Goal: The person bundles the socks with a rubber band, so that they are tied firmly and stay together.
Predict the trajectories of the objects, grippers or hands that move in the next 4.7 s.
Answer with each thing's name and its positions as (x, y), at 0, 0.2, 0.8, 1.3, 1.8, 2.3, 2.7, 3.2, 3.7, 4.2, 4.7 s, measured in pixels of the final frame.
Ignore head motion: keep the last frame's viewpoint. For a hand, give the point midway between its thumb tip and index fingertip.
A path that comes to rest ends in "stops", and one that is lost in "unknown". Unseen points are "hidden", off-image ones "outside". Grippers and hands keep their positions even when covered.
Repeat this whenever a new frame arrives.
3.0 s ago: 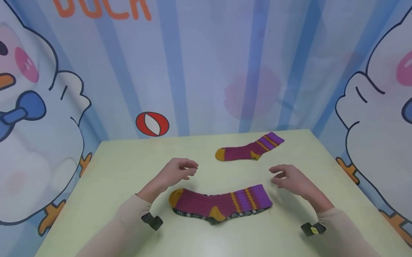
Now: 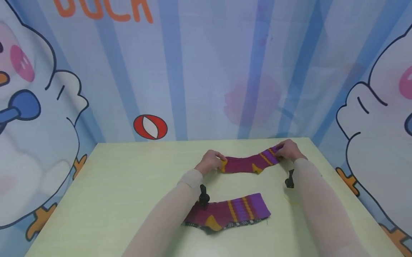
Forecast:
maroon and purple sock with yellow stripes: (251, 163) (251, 163) (249, 162) (244, 160) (239, 163) (233, 168) (228, 175) (223, 185) (220, 201) (216, 209) (216, 209)
left hand: (222, 163) (222, 161) (219, 156) (212, 153) (207, 153) (198, 157) (191, 161) (182, 169) (178, 181) (173, 189) (176, 192)
right hand: (269, 149) (270, 148) (274, 147) (273, 146) (272, 149) (267, 152) (264, 156) (263, 167) (260, 177) (253, 188) (253, 194)

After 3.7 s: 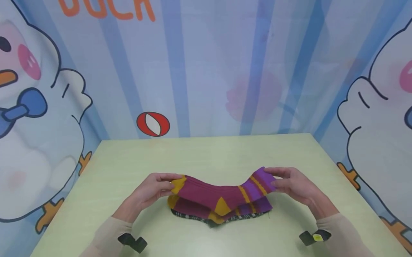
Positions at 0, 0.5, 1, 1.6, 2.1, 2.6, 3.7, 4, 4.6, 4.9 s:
maroon and purple sock with yellow stripes: (222, 196) (218, 204) stops
left hand: (181, 177) (177, 184) (179, 188) (180, 189) (179, 189) (178, 191) (180, 190) (179, 192) stops
right hand: (262, 172) (255, 183) (254, 189) (258, 188) (258, 191) (257, 194) stops

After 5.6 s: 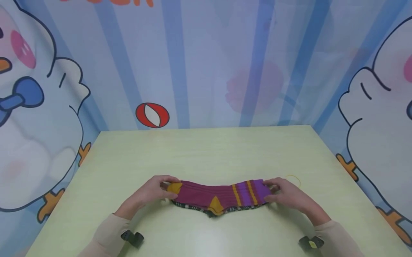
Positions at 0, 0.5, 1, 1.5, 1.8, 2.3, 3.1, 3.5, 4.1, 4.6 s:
stack of maroon and black patterned socks: (212, 215) (212, 215) (212, 215) (212, 215) (212, 215) (195, 207) (197, 208) (194, 207) stops
yellow rubber band: (292, 181) (292, 181) (292, 181) (292, 181) (292, 181) (289, 181) (288, 181) (282, 178) (275, 177) (281, 176)
left hand: (181, 183) (180, 176) (205, 170) (241, 185) (250, 194) (252, 197) (250, 196) (245, 190) (241, 189) (239, 189)
right hand: (259, 186) (262, 182) (262, 179) (270, 174) (278, 171) (280, 178) (282, 181) (276, 173) (269, 167) (271, 168)

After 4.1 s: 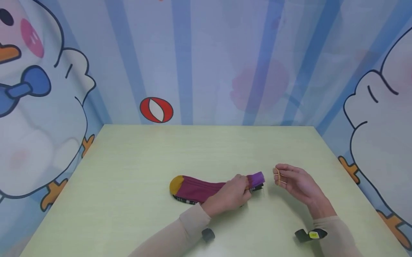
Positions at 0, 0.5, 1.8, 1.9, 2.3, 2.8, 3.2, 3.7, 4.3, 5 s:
maroon and purple sock with yellow stripes: (216, 189) (215, 189) (211, 190) (211, 189) (210, 189) (209, 189) (208, 189) (205, 188) (203, 189) (202, 188)
stack of maroon and black patterned socks: (195, 203) (195, 202) (193, 202) (193, 202) (192, 202) (192, 202) (216, 210) stops
yellow rubber band: (278, 176) (285, 176) (264, 180) (261, 179) (256, 179) (250, 180) (249, 179) (244, 181) (241, 185) (240, 189)
left hand: (243, 187) (241, 187) (240, 185) (240, 186) (240, 189) (241, 189) (240, 187) (239, 190) (235, 184) (233, 183)
right hand: (272, 167) (274, 168) (254, 172) (252, 173) (247, 170) (243, 170) (243, 170) (239, 174) (238, 178) (244, 167)

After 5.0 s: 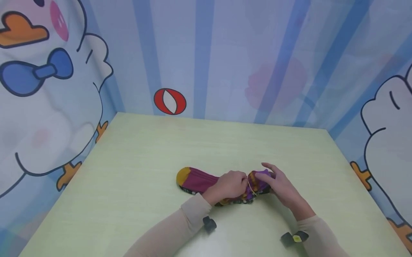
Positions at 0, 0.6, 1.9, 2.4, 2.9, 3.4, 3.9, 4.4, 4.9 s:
stack of maroon and black patterned socks: (225, 203) (201, 195) (226, 204) stops
yellow rubber band: (250, 186) hidden (252, 186) (256, 185) (263, 199) (265, 200) (256, 191) (263, 200) (280, 184)
left hand: (243, 180) (256, 191) (244, 176) (241, 175) (239, 176) (239, 175) (240, 175) (238, 175) (238, 170)
right hand: (255, 165) (259, 160) (249, 177) (259, 177) (263, 189) (254, 191) (250, 189) (267, 202) (274, 165)

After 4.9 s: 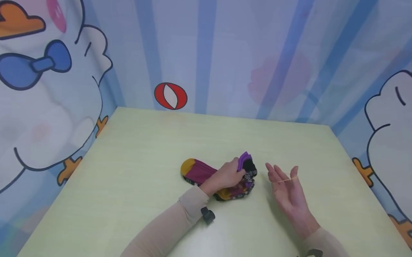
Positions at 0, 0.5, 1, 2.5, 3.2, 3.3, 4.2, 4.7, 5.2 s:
maroon and purple sock with yellow stripes: (214, 173) (214, 174) (214, 174) (216, 172) (227, 173) (228, 173) (225, 173) stops
stack of maroon and black patterned socks: (226, 198) (227, 199) (227, 199) (230, 197) (233, 197) stops
yellow rubber band: (282, 181) (278, 171) (264, 174) (263, 169) (264, 173) (264, 174) (263, 175) stops
left hand: (239, 166) (242, 166) (244, 166) (250, 165) (254, 172) (255, 174) (252, 170) (251, 169) (249, 169)
right hand: (276, 161) (274, 159) (253, 167) (253, 161) (255, 167) (255, 170) (257, 173) (258, 172) (262, 173)

